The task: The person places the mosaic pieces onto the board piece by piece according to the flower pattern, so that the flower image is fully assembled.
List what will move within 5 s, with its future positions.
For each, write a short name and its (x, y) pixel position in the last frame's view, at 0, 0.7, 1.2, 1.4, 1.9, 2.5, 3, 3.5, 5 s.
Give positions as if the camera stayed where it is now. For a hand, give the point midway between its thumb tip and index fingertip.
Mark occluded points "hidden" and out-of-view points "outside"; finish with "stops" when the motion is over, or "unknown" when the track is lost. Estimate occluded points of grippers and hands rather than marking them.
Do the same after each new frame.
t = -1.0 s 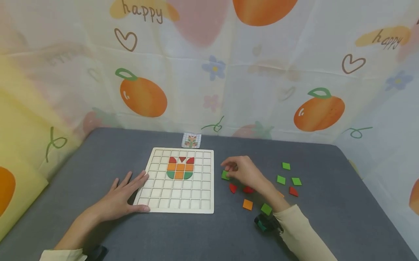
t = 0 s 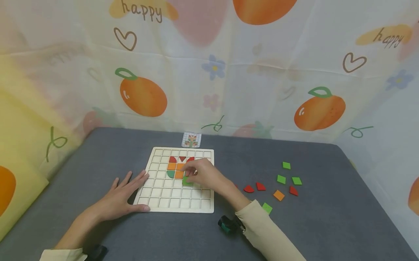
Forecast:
light green square tile: (187, 181) (177, 183) stops
red quarter-circle tile: (233, 188) (233, 188) (233, 188) (233, 188) (233, 188) (233, 188) (234, 188) (234, 186) (197, 180)
right hand: (181, 176) (171, 178) (172, 179) (172, 178) (185, 178) (217, 180) (227, 184) (226, 184) (191, 176)

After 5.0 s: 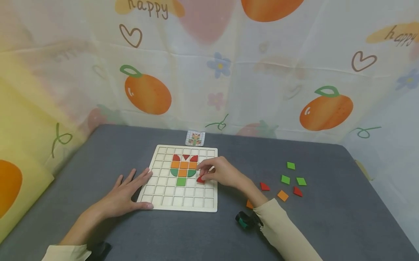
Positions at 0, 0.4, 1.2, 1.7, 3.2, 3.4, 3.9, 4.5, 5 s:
red quarter-circle tile: (201, 179) (194, 181) stops
red quarter-circle tile: (264, 186) (264, 186) (264, 186) (264, 186) (264, 186) (264, 186) (264, 186) (264, 187) (252, 182)
right hand: (195, 175) (188, 176) (184, 178) (184, 179) (237, 174) (246, 177) (255, 184) (253, 181) (242, 177)

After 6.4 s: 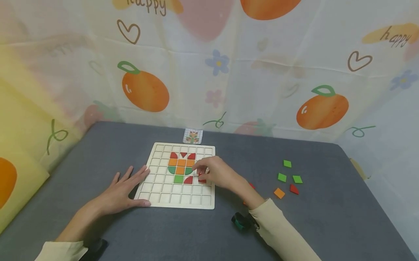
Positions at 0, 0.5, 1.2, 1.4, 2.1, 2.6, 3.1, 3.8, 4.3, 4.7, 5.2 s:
red quarter-circle tile: (202, 178) (184, 179) (168, 180) stops
right hand: (192, 174) (174, 175) (158, 175) (159, 175) (159, 176) (159, 176) (172, 168) (212, 160) (242, 158) (265, 160) (280, 162)

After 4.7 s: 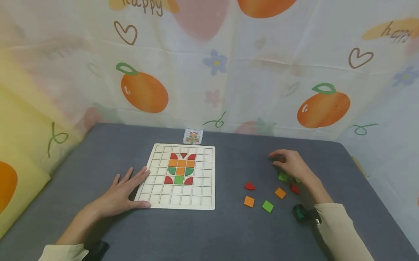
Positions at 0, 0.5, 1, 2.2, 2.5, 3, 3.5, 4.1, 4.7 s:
light green square tile: (288, 163) (288, 163) (286, 165) (257, 166) (247, 166) (234, 167) (218, 170) (200, 178) (198, 181)
right hand: (266, 160) (281, 162) (281, 160) (251, 160) (241, 161) (226, 162) (211, 165) (192, 173) (189, 176)

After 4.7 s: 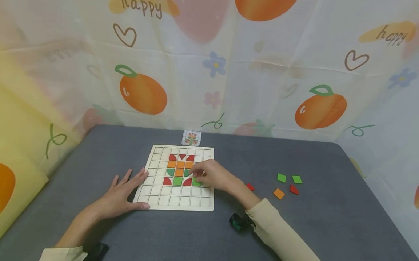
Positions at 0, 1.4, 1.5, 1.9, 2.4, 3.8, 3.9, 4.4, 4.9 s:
light green square tile: (282, 178) (282, 178) (282, 178) (282, 178) (282, 178) (275, 177) (272, 176) (255, 175) (237, 175)
right hand: (188, 177) (222, 166) (226, 165) (250, 162) (269, 168) (268, 171) (266, 171) (248, 169) (230, 169)

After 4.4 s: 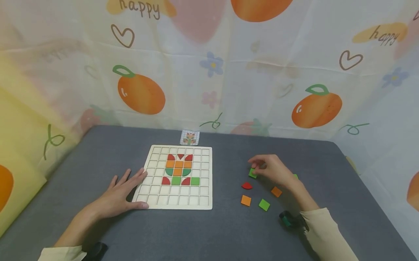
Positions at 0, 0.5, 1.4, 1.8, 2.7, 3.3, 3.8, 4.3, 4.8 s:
light green square tile: (253, 173) (235, 174) (203, 176) (186, 177) (160, 177) (156, 180) stops
right hand: (246, 168) (228, 169) (196, 172) (180, 174) (153, 172) (149, 176) (149, 176) (150, 178) (170, 172)

